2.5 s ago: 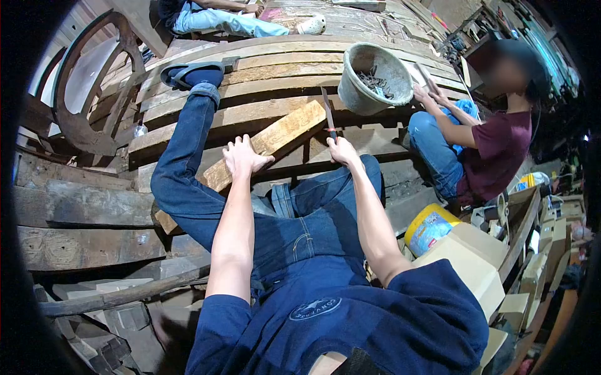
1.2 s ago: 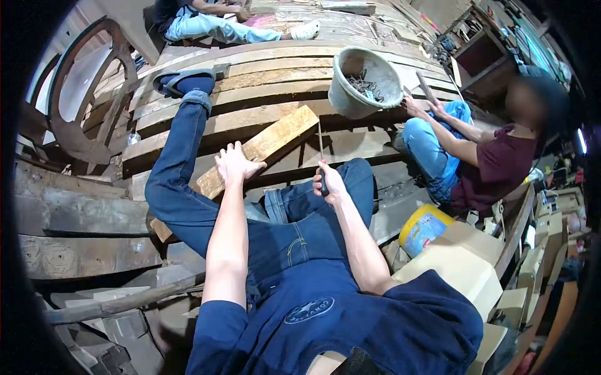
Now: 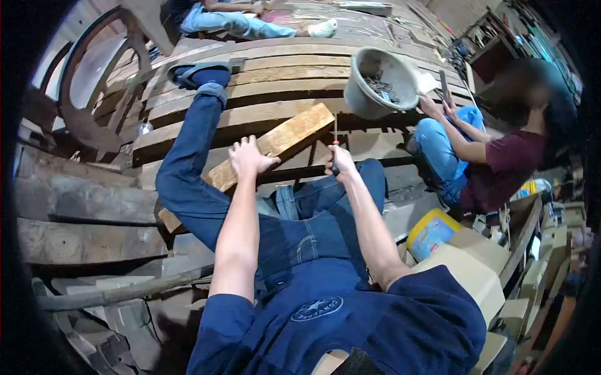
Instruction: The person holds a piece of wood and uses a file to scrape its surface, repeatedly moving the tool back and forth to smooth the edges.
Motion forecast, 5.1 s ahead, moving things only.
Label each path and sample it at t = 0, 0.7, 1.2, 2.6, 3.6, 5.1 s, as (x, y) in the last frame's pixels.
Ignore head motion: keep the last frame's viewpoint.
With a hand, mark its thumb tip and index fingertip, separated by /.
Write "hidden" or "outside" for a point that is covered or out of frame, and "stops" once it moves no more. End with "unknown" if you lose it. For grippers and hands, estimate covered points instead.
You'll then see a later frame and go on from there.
right hand: (331, 145)/(330, 152) (334, 156)/(336, 161) (339, 157)/(337, 158) (333, 152)/(330, 160) (332, 144)/(332, 149) (334, 148)/(334, 153)

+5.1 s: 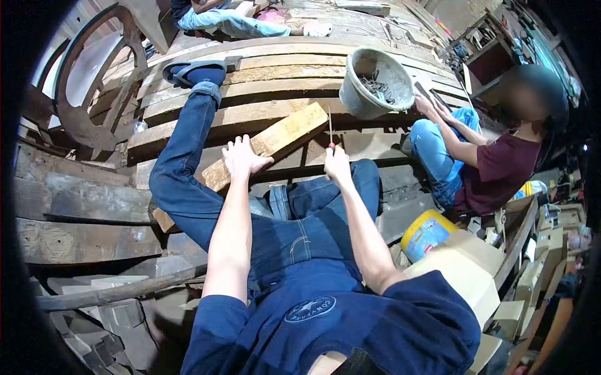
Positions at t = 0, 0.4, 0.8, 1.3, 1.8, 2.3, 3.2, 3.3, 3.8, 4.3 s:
metal file with black and red handle: (331, 136) (343, 148) (339, 147) (333, 143) (330, 125) (330, 122) (330, 128) (330, 129) (329, 136) (322, 132)
right hand: (327, 148)/(328, 153) (345, 161)/(340, 167) (334, 168)/(340, 164) (329, 171)/(338, 158) (327, 148)/(334, 136) (325, 145)/(333, 134) (323, 148)/(332, 141) (325, 151)/(334, 144) (321, 153)/(331, 144) (316, 158)/(326, 148)

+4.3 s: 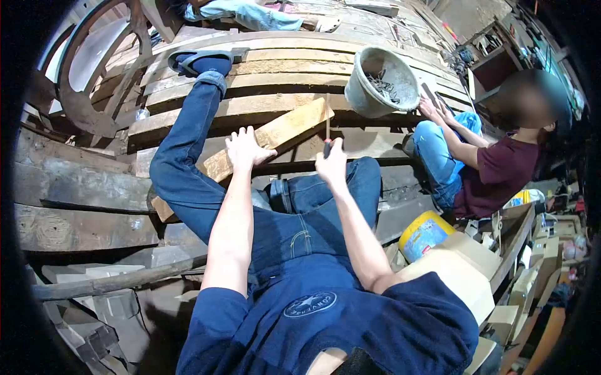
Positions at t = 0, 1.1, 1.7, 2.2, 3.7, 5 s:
metal file with black and red handle: (328, 128) (323, 140) (311, 145) (307, 140) (306, 130) (308, 142)
right hand: (320, 153)/(331, 143) (311, 151)/(316, 145) (294, 152)/(299, 151) (288, 142)/(292, 144) (284, 132)/(290, 133) (287, 150)/(291, 150)

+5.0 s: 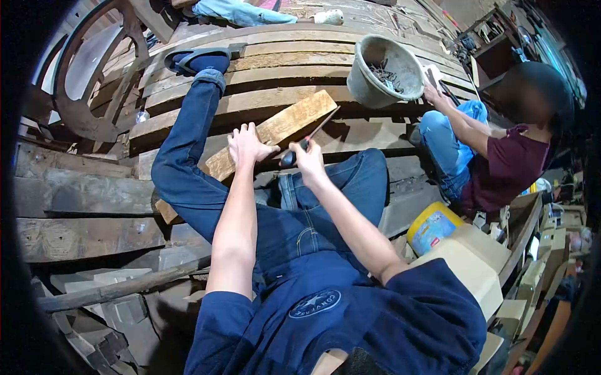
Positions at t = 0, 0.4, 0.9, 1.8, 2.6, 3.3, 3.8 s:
right hand: (289, 145)/(294, 145) (287, 144)/(294, 141) (279, 152)/(292, 148) (288, 136)/(296, 137) (298, 130)/(304, 131) (296, 143)/(304, 143) (298, 143)/(303, 142)

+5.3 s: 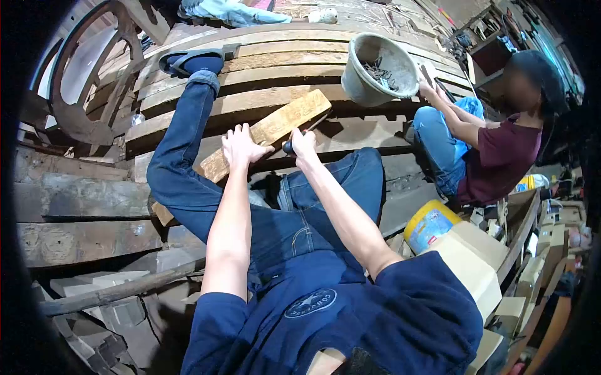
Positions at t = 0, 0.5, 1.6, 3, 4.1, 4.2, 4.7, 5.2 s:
metal file with black and red handle: (308, 130) (311, 133) (307, 143) (319, 146) (326, 131) (324, 136) (320, 145) (321, 141)
right hand: (290, 130)/(293, 133) (297, 132)/(299, 137) (294, 145)/(299, 147) (309, 152)/(310, 153) (319, 138)/(313, 145) stops

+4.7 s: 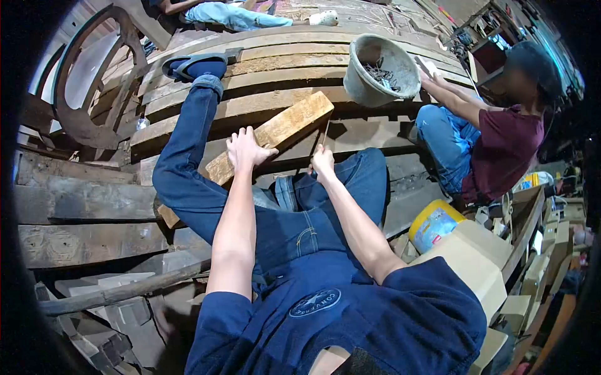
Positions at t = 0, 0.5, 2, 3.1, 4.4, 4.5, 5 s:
right hand: (320, 143)/(315, 152) (322, 143)/(317, 151) (322, 146)/(321, 143) (316, 148)/(322, 137) (312, 153)/(311, 152) (308, 152)/(308, 151) (303, 154)/(303, 152)

